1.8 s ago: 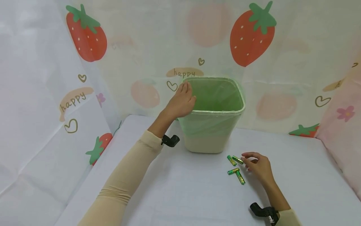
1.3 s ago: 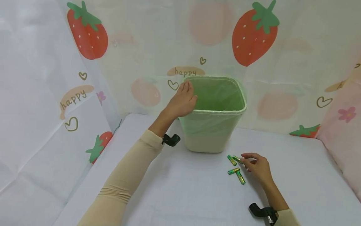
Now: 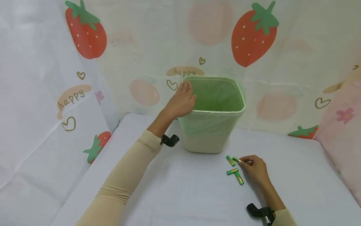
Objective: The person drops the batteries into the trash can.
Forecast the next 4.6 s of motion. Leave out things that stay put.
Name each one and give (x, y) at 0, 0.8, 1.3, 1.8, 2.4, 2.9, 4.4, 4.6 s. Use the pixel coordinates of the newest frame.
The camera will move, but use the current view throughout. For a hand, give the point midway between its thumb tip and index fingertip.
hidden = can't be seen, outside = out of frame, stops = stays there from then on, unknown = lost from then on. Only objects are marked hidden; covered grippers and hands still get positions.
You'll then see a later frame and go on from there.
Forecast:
green and yellow battery: (238, 161) (243, 158) (245, 155) (245, 151) (247, 144) (252, 125) (227, 91) (223, 92)
right hand: (234, 158) (238, 155) (240, 150) (241, 146) (242, 140) (246, 121) (220, 89) (217, 90)

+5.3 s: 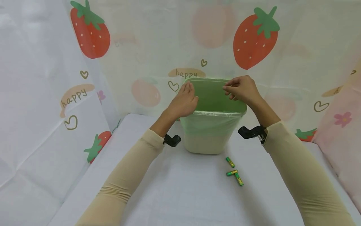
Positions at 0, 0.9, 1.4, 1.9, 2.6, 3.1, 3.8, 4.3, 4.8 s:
right hand: (218, 90) (231, 97) (239, 107) (240, 123) (237, 144) (236, 156) (234, 163) (233, 168) (233, 173)

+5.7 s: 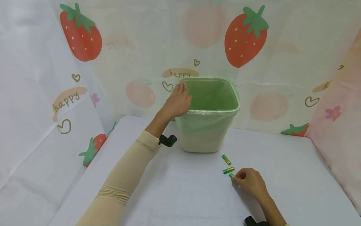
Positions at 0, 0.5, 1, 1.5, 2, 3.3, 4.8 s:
green and yellow battery: (234, 177) (234, 175) (235, 173) (236, 169) (234, 159) (224, 108) (210, 96)
right hand: (229, 175) (230, 173) (230, 169) (229, 167) (227, 157) (219, 110) (206, 97)

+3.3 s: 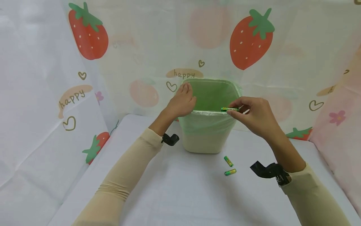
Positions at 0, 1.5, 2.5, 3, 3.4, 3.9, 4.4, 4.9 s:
green and yellow battery: (230, 109) (214, 97) hidden hidden hidden hidden hidden hidden
right hand: (223, 111) (210, 98) (213, 94) (222, 101) (229, 111) (237, 128) (233, 143) (230, 154)

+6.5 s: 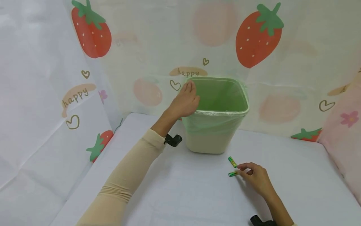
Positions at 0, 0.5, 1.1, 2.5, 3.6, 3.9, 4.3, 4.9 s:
green and yellow battery: (234, 173) (234, 173) (234, 175) (231, 182) (230, 172) (230, 169) (231, 161) (231, 146)
right hand: (232, 165) (231, 168) (231, 171) (226, 176) (225, 168) (225, 164) (226, 158) (226, 143)

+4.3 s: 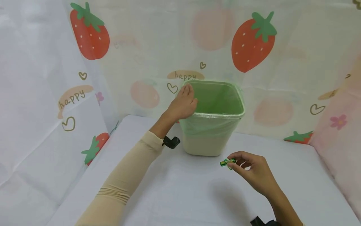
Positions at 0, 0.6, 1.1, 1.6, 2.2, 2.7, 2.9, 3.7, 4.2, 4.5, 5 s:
green and yellow battery: (228, 162) (227, 147) (229, 121) (225, 105) (218, 96) (217, 97) (212, 109) hidden hidden hidden hidden
right hand: (223, 159) (223, 145) (224, 121) (221, 106) (214, 97) (213, 97) (214, 97) (218, 100) (225, 106) (229, 112) (230, 126)

